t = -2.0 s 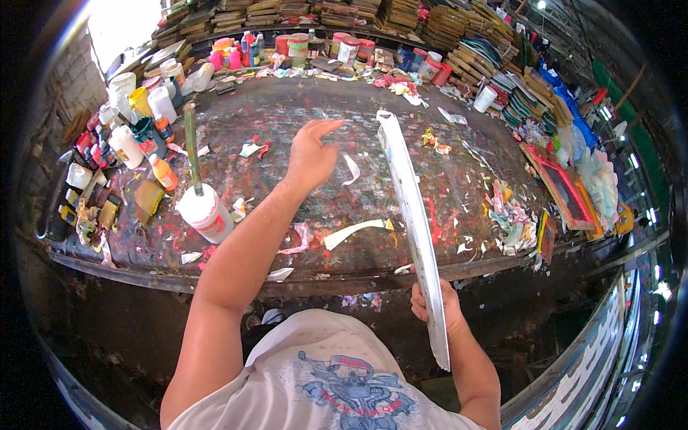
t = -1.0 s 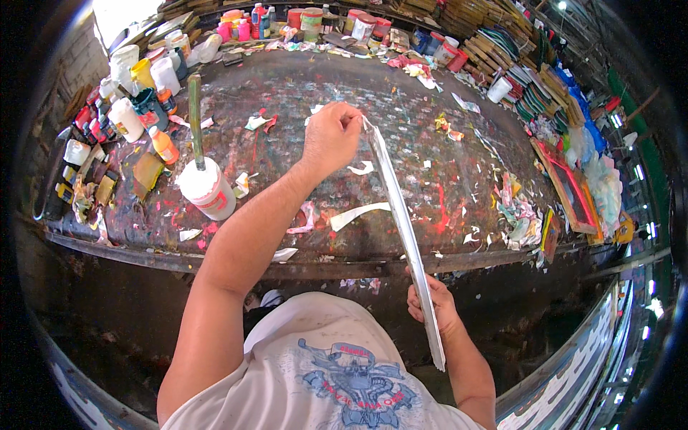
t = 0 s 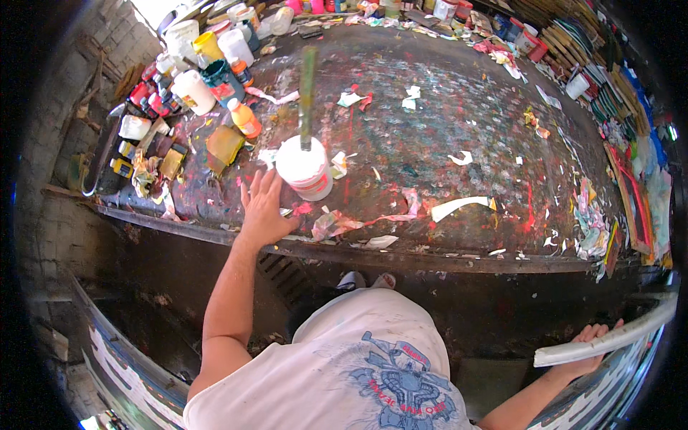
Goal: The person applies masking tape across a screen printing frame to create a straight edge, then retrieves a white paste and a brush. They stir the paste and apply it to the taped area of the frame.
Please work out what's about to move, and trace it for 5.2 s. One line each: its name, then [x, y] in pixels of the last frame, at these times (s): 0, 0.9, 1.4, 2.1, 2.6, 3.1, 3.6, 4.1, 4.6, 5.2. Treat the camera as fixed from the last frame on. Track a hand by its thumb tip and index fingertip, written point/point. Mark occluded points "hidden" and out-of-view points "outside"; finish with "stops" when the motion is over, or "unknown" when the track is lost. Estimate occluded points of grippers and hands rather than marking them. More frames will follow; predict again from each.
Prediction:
long white-coated squeegee: [615, 340] [585, 379] [586, 372] [576, 378] [589, 366] [562, 401] [561, 412] [579, 417] outside [594, 423]
white paste tub with red label: [304, 168] [304, 168] [304, 168] [304, 168] [304, 168] [309, 155] [438, 172] [606, 272] [637, 304] [653, 292]
long olive-green stirring stick: [307, 99] [307, 99] [307, 99] [307, 99] [307, 99] [387, 72] [466, 58] [657, 233] [664, 298] hidden
left hand: [289, 216]/[275, 171] [216, 193]/[214, 188] [222, 193]/[224, 188] [218, 202]/[202, 191] [260, 185]/[245, 152] [321, 180]/[317, 157] [428, 181]/[424, 137] [583, 275]/[596, 234] [622, 312]/[632, 292] [643, 299]/[649, 285]
right hand: [608, 335]/[619, 318] [592, 382]/[604, 371] [593, 374]/[607, 358] [583, 378]/[599, 361] [588, 363]/[604, 348] [567, 412]/[570, 399] [564, 424]/[568, 410] [579, 427]/[581, 420] outside [596, 423]/[591, 424]

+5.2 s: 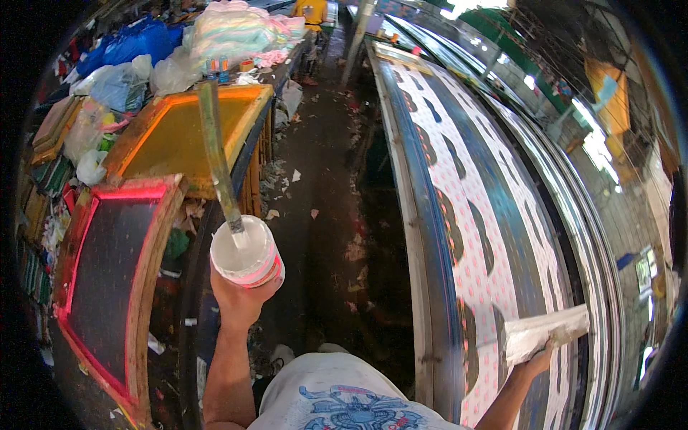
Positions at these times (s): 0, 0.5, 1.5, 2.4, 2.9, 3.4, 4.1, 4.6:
long white-coated squeegee: [548, 331] [458, 146] [417, 75] [414, 64] [407, 55] [406, 60] [405, 67] [404, 68]
white paste tub with red label: [247, 253] [292, 102] [317, 47] [343, 34] [356, 35] [368, 36] stops
long olive-green stirring stick: [217, 159] [293, 50] [312, 24] [344, 17] [359, 18] [377, 24] stops
left hand: [279, 276]/[241, 236] [311, 110]/[287, 92] [326, 50]/[316, 42] [347, 36]/[343, 30] [356, 37]/[358, 32] [366, 36]/[371, 35] stops
right hand: [552, 337]/[545, 330] [465, 133]/[455, 132] [419, 66]/[419, 66] [412, 56]/[416, 59] [404, 49]/[409, 50] [402, 56]/[408, 56] [401, 62]/[407, 63] [400, 63]/[405, 64]

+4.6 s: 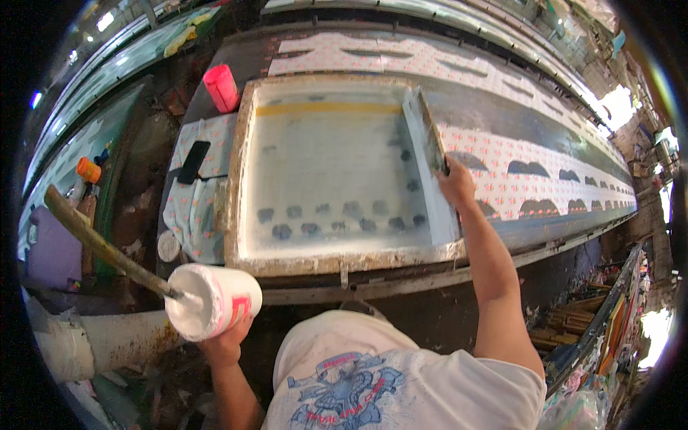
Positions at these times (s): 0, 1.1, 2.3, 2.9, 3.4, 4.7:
white paste tub with red label: [212, 301] [366, 235] [356, 232] [358, 239] [349, 243] [386, 229]
long olive-green stirring stick: [107, 249] [467, 218] [412, 219] [424, 251] [373, 258] [489, 222]
left hand: [245, 318]/[211, 286] [376, 261]/[351, 214] [356, 260]/[340, 207] [351, 265]/[342, 212] [345, 267]/[337, 214] [370, 248]/[377, 202]
right hand: [435, 172]/[442, 158] [542, 161]/[481, 166] [505, 217]/[414, 214] [523, 266]/[433, 249] [499, 267]/[390, 258] [521, 215]/[495, 210]

